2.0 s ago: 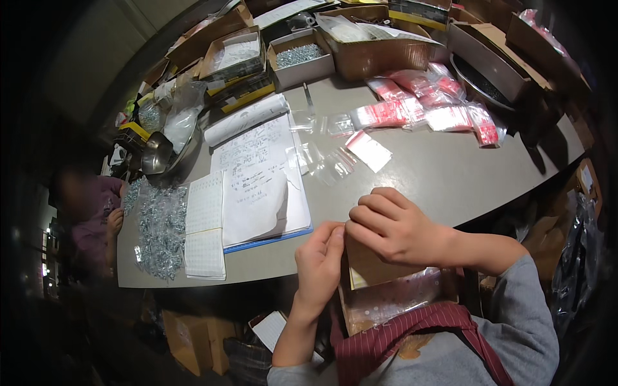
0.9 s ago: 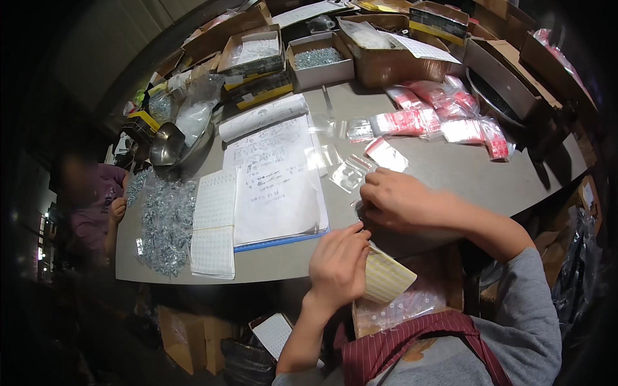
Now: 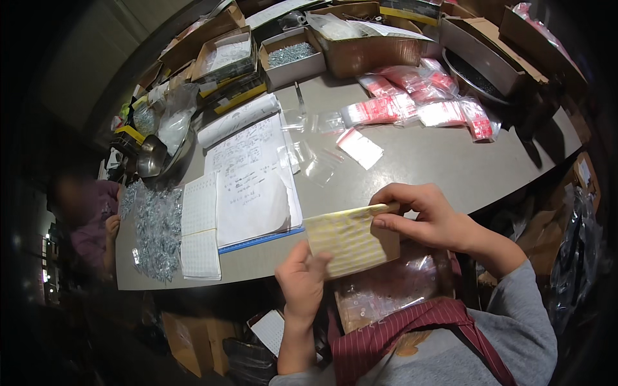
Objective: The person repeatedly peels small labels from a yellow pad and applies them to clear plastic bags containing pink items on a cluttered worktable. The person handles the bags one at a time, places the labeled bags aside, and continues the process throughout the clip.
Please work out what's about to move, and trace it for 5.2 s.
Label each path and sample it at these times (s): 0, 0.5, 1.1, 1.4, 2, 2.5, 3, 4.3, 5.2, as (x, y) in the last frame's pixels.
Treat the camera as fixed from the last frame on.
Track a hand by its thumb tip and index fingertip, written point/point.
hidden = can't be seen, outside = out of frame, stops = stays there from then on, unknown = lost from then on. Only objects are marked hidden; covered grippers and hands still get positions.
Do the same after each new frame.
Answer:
yellow label sheet: (351, 241) (361, 244) (361, 255) (350, 260) (333, 242) (328, 241) (330, 249) stops
small clear zip bag: (296, 121) (296, 121) (296, 121) (296, 121) (296, 121) (296, 121) (296, 121) (306, 126) (305, 155)
left hand: (322, 246)/(322, 240) (353, 256)/(337, 231) (337, 238)/(334, 230) (321, 232)/(317, 228) (300, 225)/(299, 224) (296, 227)/(297, 225) (282, 227)/(295, 228) (282, 226)/(293, 240) (284, 230)/(294, 238)
right hand: (381, 228)/(373, 210) (381, 229)/(368, 213) (361, 234)/(354, 220) (354, 235)/(342, 223) (332, 168)/(337, 155) (305, 149)/(305, 138) (320, 222)/(303, 209) (293, 117)/(298, 117) (318, 160)/(299, 149)

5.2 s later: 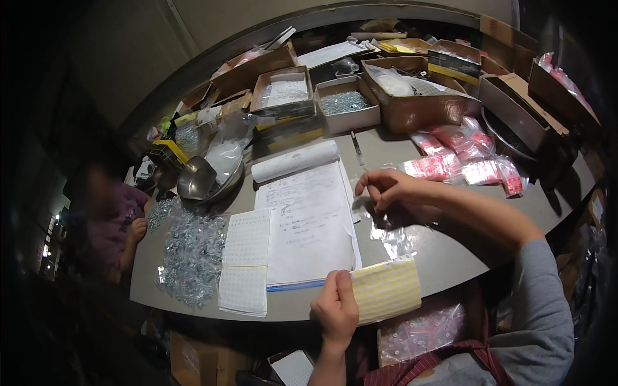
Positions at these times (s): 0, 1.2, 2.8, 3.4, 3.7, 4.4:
yellow label sheet: (385, 291) (393, 297) (401, 314) (433, 342) (432, 327) (423, 305)
stack of small zip bags: (415, 202) (415, 202) (415, 202) (415, 202) (429, 212) (423, 212)
left hand: (343, 274)/(348, 282) (354, 281)/(357, 287) (370, 308)/(371, 299) (410, 319)/(410, 322) (404, 304)/(405, 305) (392, 273)/(394, 277)
right hand: (379, 210)/(360, 198) (395, 235)/(395, 222) (408, 270)/(391, 260) (468, 269)/(452, 262) (436, 228)/(430, 204) (440, 253)/(439, 201)

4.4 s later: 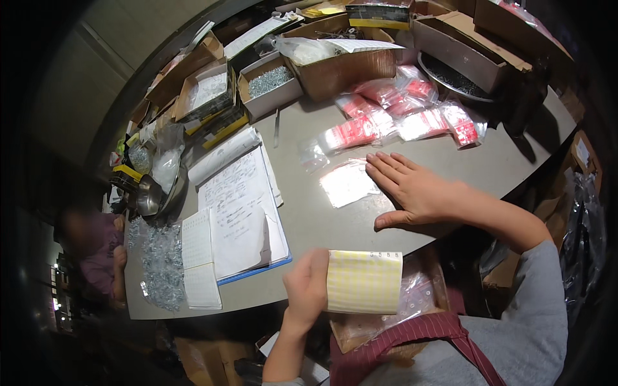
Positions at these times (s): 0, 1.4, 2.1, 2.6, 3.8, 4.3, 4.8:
yellow label sheet: (364, 282) (389, 249) (369, 251) (367, 251) (373, 272) stops
small clear zip bag: hidden hidden hidden hidden (374, 173) (366, 177) (385, 183)
left hand: (322, 253)/(329, 255) (362, 214)/(361, 217) (347, 206)/(347, 211) (343, 199)/(349, 211) (358, 227)/(361, 217) (361, 228)/(360, 223) (356, 226)/(362, 214)
right hand: (379, 223)/(372, 165) (377, 215)/(366, 193) (365, 212)/(362, 203) (363, 215)/(357, 205) (383, 171)/(396, 157) (370, 185)/(370, 173) (394, 195)/(392, 166)

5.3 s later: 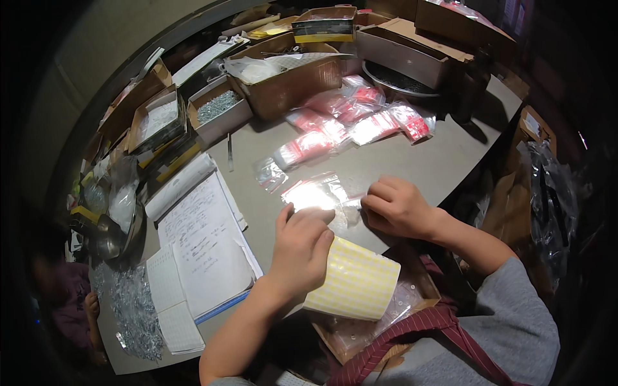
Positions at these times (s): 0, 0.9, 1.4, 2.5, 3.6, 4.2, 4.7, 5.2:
yellow label sheet: (353, 280) (352, 321) (343, 309) (357, 262) (345, 256) (358, 259) (360, 253) (330, 235)
stack of small zip bags: (314, 196) (314, 193) (312, 197) (312, 197) (312, 197) (302, 200) stops
small clear zip bag: hidden hidden hidden hidden (331, 192) (319, 198) (346, 198) (400, 275)
left hand: (327, 235)/(330, 231) (323, 230)/(328, 225) (335, 265)/(337, 270) (340, 247)/(344, 231) (328, 233)/(325, 225) (337, 242)/(332, 232) (332, 239)/(329, 232) (289, 218)/(293, 216)
right hand: (371, 212)/(369, 205) (378, 318)/(358, 294) (366, 279)/(342, 268) (373, 235)/(365, 231) (347, 196)/(347, 189) (331, 195)/(329, 185) (359, 199)/(340, 174) (420, 266)/(400, 266)

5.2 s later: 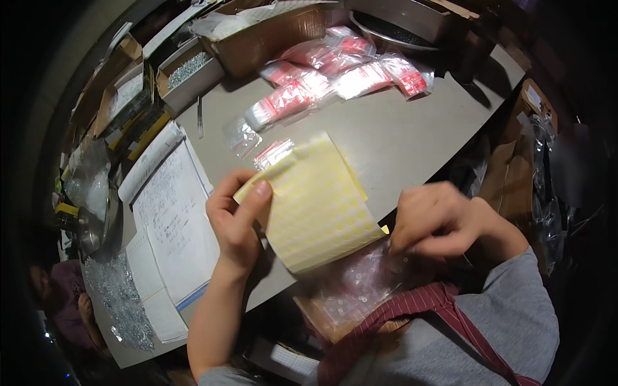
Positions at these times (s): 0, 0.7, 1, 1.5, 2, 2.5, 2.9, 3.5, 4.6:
yellow label sheet: (311, 205) (330, 223) (327, 221) (352, 229) (351, 231) (353, 228) (294, 198) (326, 221) (338, 226)
stack of small zip bags: (274, 154) (274, 154) (274, 154) (280, 161) (280, 163) (290, 158) stops
small clear zip bag: hidden hidden hidden (310, 160) (301, 163) (334, 147) hidden hidden hidden
left hand: (262, 186)/(268, 183) (301, 206)/(300, 201) (301, 195)/(296, 191) (325, 211)/(320, 197) (329, 212)/(322, 199) (328, 220)/(327, 206) (234, 183)/(248, 179) (300, 202)/(296, 196) (313, 195)/(321, 189)
right hand: (418, 243)/(395, 242) (359, 178)/(350, 168) (373, 182)/(363, 171) (317, 161)/(320, 151) (312, 160)/(304, 147) (344, 148)/(330, 113) (398, 231)/(375, 229) (359, 186)/(350, 161) (353, 196)/(338, 179)

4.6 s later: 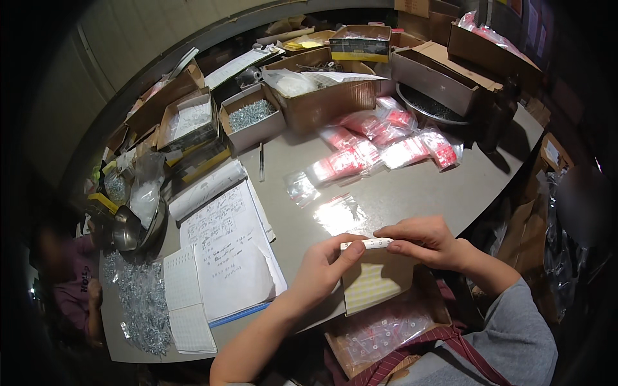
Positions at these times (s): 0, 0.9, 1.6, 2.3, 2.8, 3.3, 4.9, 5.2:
yellow label sheet: (377, 274) (371, 287) (383, 288) (382, 284) (385, 272) (375, 290) (387, 285) (388, 286)
small clear zip bag: hidden hidden (353, 212) (361, 202) (387, 183) (387, 183) hidden hidden
left hand: (361, 247)/(364, 243) (363, 254)/(361, 249) (369, 260)/(364, 254) (365, 256)/(361, 248) (356, 245)/(356, 242) (354, 243)/(353, 243) (352, 262)/(352, 250) (357, 258)/(355, 249)
right hand: (391, 250)/(380, 236) (384, 256)/(376, 241) (359, 207)/(362, 197) (361, 202)/(362, 189) (380, 241)/(372, 229) (385, 254)/(372, 246) (351, 220)/(350, 205) (357, 211)/(355, 177)

